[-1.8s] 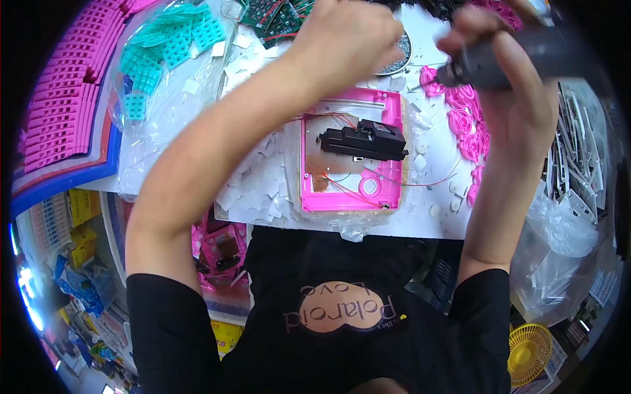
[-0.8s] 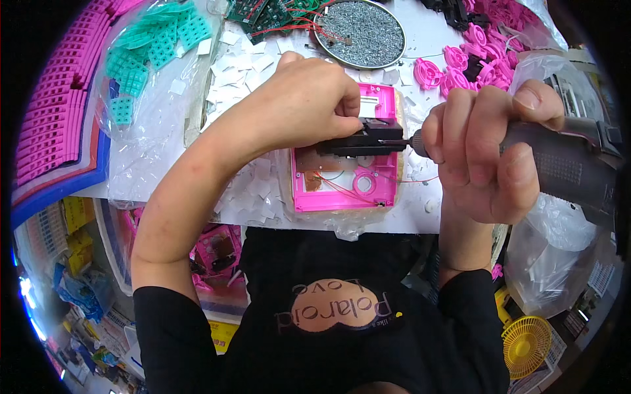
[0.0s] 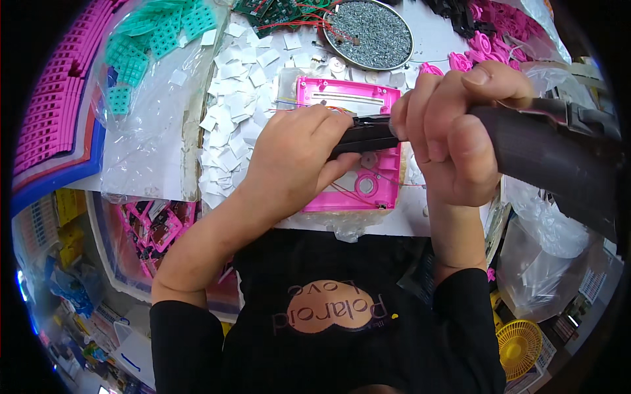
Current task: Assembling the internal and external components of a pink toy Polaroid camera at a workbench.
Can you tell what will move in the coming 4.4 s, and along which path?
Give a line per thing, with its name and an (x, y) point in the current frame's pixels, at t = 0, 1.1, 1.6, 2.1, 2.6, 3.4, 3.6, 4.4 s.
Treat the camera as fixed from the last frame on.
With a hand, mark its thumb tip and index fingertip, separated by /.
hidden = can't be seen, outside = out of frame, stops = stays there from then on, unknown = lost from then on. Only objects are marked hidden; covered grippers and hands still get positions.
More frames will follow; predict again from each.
dark electric screwdriver: (527, 148) (503, 124) (554, 50) (554, 50) (554, 50) (546, 51) (554, 83) (552, 118)
black plastic mechanism: (361, 136) (363, 143) (362, 115) (351, 101) (351, 98) (363, 100) stops
left hand: (346, 160)/(352, 121) (348, 167)/(350, 136) (346, 154)/(316, 97) (342, 157)/(338, 101) (343, 150)/(342, 93) (380, 36)/(374, 33) (385, 79)/(383, 70) (380, 118)/(381, 97)
right hand: (464, 135)/(469, 43) (386, 165)/(406, 31) (389, 134)/(386, 101) (373, 94)/(382, 73) (382, 118)/(364, 88) unknown

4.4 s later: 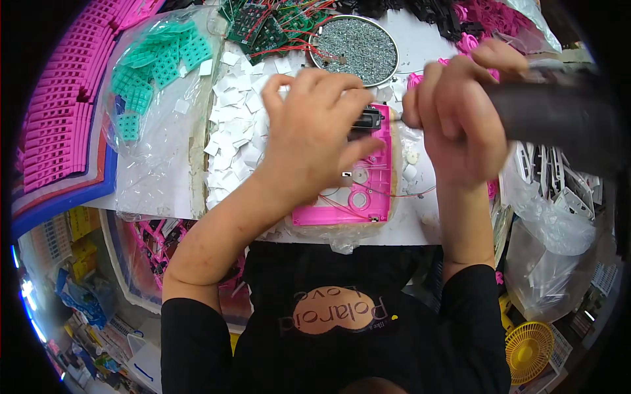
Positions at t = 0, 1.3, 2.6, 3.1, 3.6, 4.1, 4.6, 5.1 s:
dark electric screwdriver: (532, 113) (543, 49) stops
pink toy housing with wired circuit board: (355, 172) (180, 307) hidden hidden hidden hidden hidden hidden
round pink dial: hidden (434, 88) (371, 170) (367, 170) (364, 171) (358, 180) (357, 175) (356, 171)
pink toy housing with keypad grid: hidden hidden hidden hidden outside hidden (316, 185) (299, 166)
left hand: (367, 134)/(365, 114) (164, 288)/(159, 261) (348, 222)/(352, 174) (149, 107)/(136, 111) (165, 1)/(155, 4) (65, 69)/(82, 44) (209, 259)/(262, 186) (251, 172)/(259, 142)
right hand: (467, 96)/(475, 30) (431, 84)/(439, 78) (370, 175)/(368, 157) (369, 182)/(367, 164) (369, 184)/(369, 166) (335, 208)/(332, 168) (363, 190)/(339, 185) (526, 96)/(528, 88)

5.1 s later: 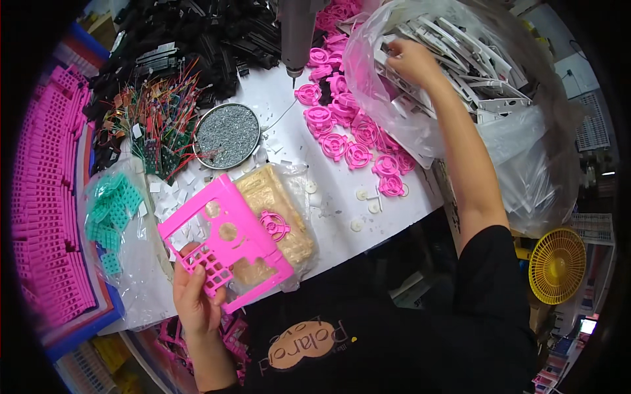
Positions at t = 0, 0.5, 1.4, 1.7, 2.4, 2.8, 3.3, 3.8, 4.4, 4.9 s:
pink toy housing with keypad grid: (227, 244) (233, 241) (214, 199) (236, 201) (240, 217) (239, 226) (237, 229) (218, 223) (214, 224) (192, 184)
silver printed faceplate: (399, 54) (443, 53) (237, 255) (219, 253) (225, 261) (225, 267) (228, 271) (211, 265) (208, 264) (211, 236)
left hand: (196, 264)/(194, 242) (201, 264)/(201, 239) (203, 263)/(171, 238) (205, 281)/(161, 247) (215, 284)/(176, 254) (213, 287)/(175, 260) (218, 296)/(178, 265) (176, 283)/(154, 257) (144, 258)/(162, 241) (173, 274)/(187, 249)
right hand: (387, 56)/(387, 48) (484, 34)/(458, 35) (246, 239)/(233, 197) (239, 244)/(230, 203) (239, 264)/(226, 219) (242, 274)/(225, 225) (240, 266)/(219, 228) (261, 291)/(233, 249) (266, 295)/(236, 250) (268, 267)/(250, 225)

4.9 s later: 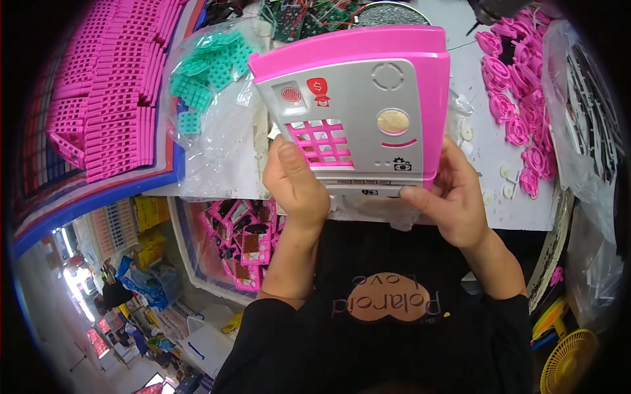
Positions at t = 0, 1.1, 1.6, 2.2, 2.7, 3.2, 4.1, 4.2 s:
pink toy housing with keypad grid: (360, 54) (393, 141) stops
silver printed faceplate: (350, 126) (389, 105) (384, 102) stops
small white plastic disc: hidden hidden (464, 129) (467, 134) hidden hidden (412, 150) (412, 150)
left hand: (281, 149)/(308, 128) (374, 160)/(379, 114) (380, 177)/(397, 146) (384, 175)/(399, 146) (391, 173)/(393, 122) (391, 172)/(401, 121) (397, 26)/(391, 31) (414, 57)/(408, 61)
right hand: (403, 193)/(403, 136) (421, 156)/(415, 114) (487, 106)/(485, 90) (477, 132)/(477, 131) (420, 138)/(419, 134) (421, 140)/(428, 128) unknown

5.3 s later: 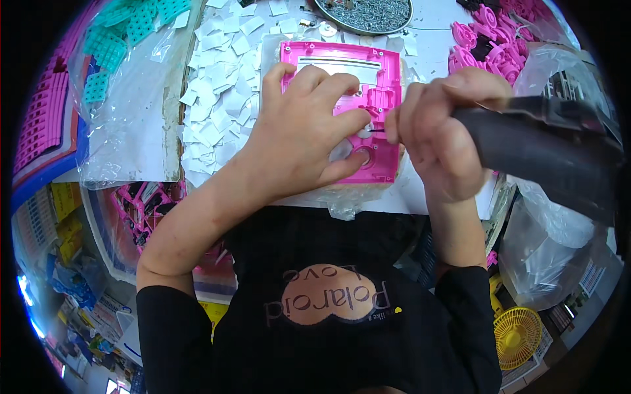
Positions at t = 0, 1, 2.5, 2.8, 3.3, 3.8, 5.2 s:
dark electric screwdriver: (527, 146) (566, 84) (563, 41) stops
teal rubber keypad: hidden (119, 42) (313, 110) (305, 108) stops
brown circuit board with wires: hidden hidden hidden hidden outside hidden (159, 105)
green circuit board with wires: hidden hidden hidden hidden outside (299, 6) (303, 7)
left hand: (354, 152)/(355, 125) (125, 51)/(110, 58) (244, 164)/(243, 133) (214, 71)/(213, 43) outside unknown
right hand: (430, 130)/(440, 67) (550, 66)/(540, 27) (317, 99)/(311, 75) (325, 160)/(311, 90) (311, 186)/(305, 115) (311, 138)/(310, 93) (239, 77)/(259, 75)

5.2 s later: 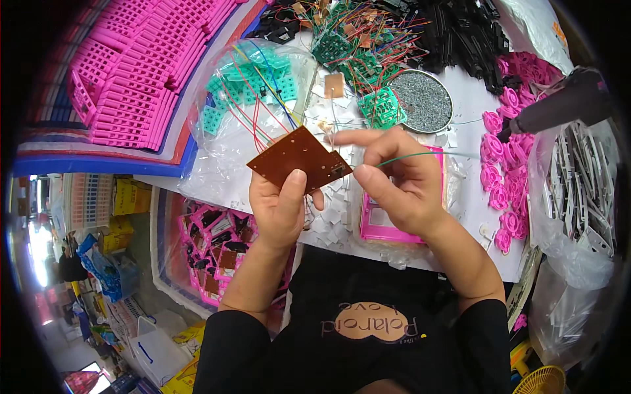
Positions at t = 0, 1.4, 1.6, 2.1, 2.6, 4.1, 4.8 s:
dark electric screwdriver: (564, 106) (564, 106) (564, 106) (564, 106) (564, 106) (564, 106) (530, 112)
brown circuit board with wires: (299, 163) (402, 263) (402, 201) (391, 188) (389, 187) (384, 188) (391, 187)
left hand: (291, 173)/(291, 142) (381, 274)/(400, 251) (370, 254)/(372, 208) (363, 284)/(379, 230) (375, 249)/(381, 204) (399, 168)/(394, 166) (387, 202)/(386, 201)
right hand: (360, 163)/(367, 164) (403, 281)/(393, 239) (402, 194)/(398, 177) (387, 178)/(388, 160) (413, 198)/(413, 158) (381, 240)/(388, 194) (522, 92)/(500, 69)

